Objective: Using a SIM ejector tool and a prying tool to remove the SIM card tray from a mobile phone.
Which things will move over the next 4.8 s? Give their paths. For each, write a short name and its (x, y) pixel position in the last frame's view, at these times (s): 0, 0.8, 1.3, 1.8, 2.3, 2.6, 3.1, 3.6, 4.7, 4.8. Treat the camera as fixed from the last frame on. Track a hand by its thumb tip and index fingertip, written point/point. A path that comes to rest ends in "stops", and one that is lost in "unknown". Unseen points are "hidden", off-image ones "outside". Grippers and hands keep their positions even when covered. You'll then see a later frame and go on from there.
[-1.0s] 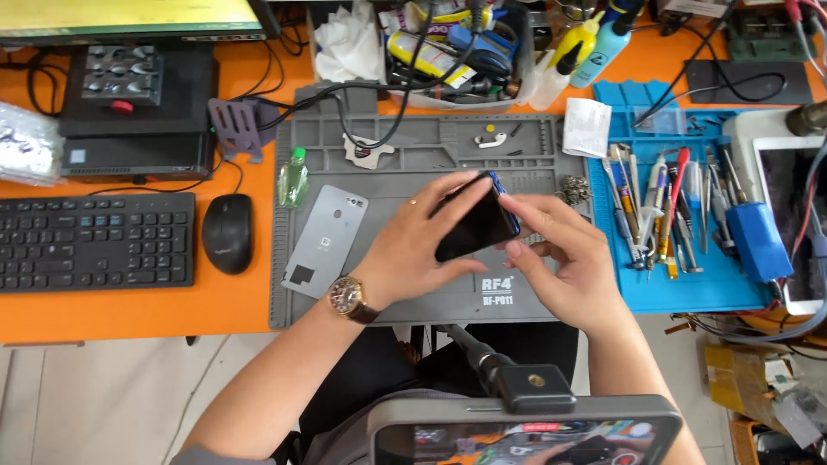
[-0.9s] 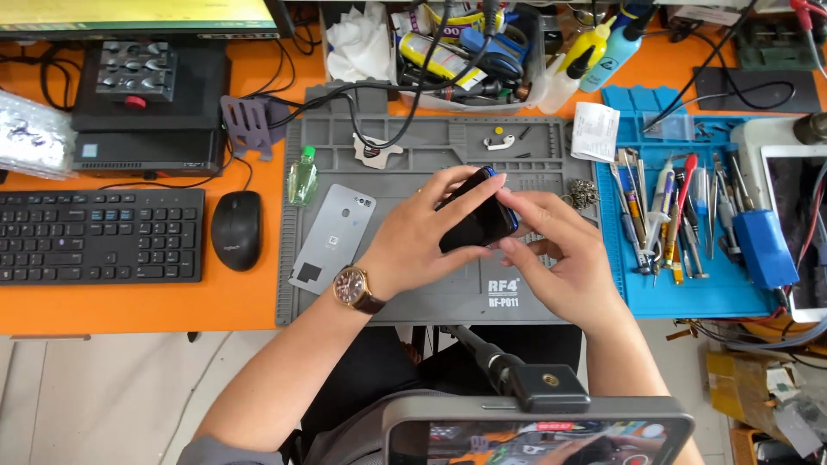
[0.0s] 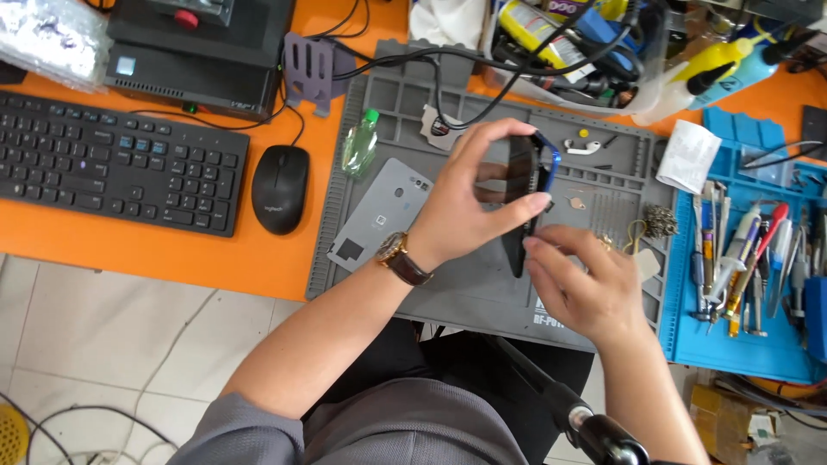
blue smartphone with black screen: (527, 200) (532, 198) (527, 200) (520, 207) (507, 209) (506, 209) (515, 210) (502, 215) stops
left hand: (543, 198)/(528, 130) (547, 207)/(544, 133) (545, 203)/(533, 137) (536, 197)/(518, 142) (526, 195)/(503, 148) (519, 200)/(495, 151) (529, 201)/(504, 152) (536, 205)/(499, 152) (527, 203)/(491, 153) (525, 202)/(491, 153)
right hand: (531, 260)/(529, 244) (524, 283)/(542, 270) (520, 286)/(539, 275) (530, 293)/(538, 284) (525, 289)/(536, 285) (532, 284)/(541, 282) (540, 282)/(541, 283) (516, 283)/(523, 272) (517, 285)/(533, 267) (517, 282)/(523, 271)

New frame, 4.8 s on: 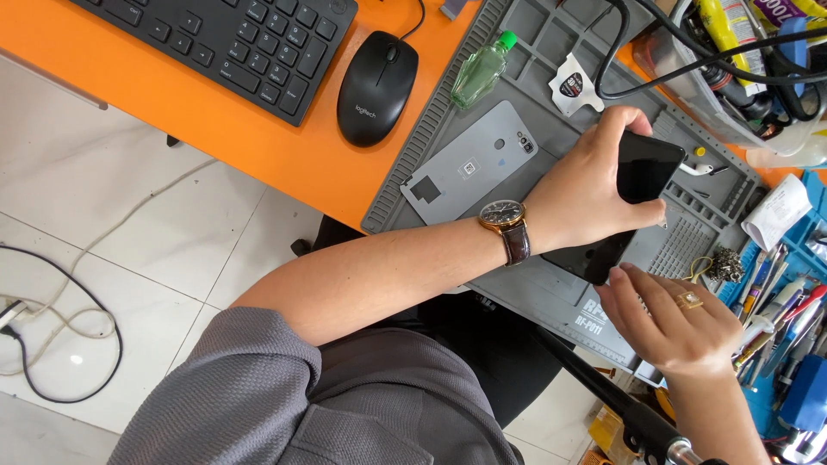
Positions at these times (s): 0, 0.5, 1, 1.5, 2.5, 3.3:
blue smartphone with black screen: (614, 208) (617, 209) (630, 209) (646, 216) (634, 231) (675, 236)
left hand: (657, 208)/(642, 140) (657, 211)/(647, 144) (673, 213)/(653, 138) (684, 228)/(687, 148) (645, 225)/(643, 152) (686, 229)/(682, 161)
right hand: (601, 284)/(615, 276) (593, 285)/(617, 266) (648, 276)/(645, 256) (651, 267)/(645, 252) (729, 277)/(731, 254) (671, 304)/(675, 290)

